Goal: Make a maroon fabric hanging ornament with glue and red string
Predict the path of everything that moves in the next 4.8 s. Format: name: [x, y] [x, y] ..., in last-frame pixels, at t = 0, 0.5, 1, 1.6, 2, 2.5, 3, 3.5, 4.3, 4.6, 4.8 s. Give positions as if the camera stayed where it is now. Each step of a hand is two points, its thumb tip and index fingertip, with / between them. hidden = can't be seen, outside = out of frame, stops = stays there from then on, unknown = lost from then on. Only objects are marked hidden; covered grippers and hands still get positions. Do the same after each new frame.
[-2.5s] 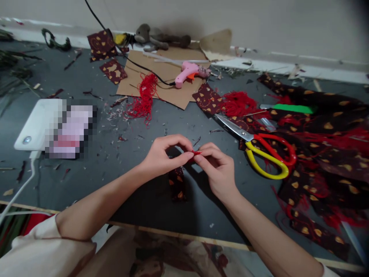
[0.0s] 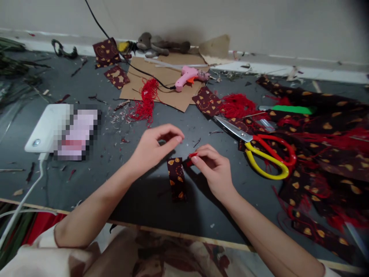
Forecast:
left hand: [184, 137]/[184, 138] [189, 155]/[189, 155] [186, 154]/[191, 156] [186, 155]/[186, 156] stops

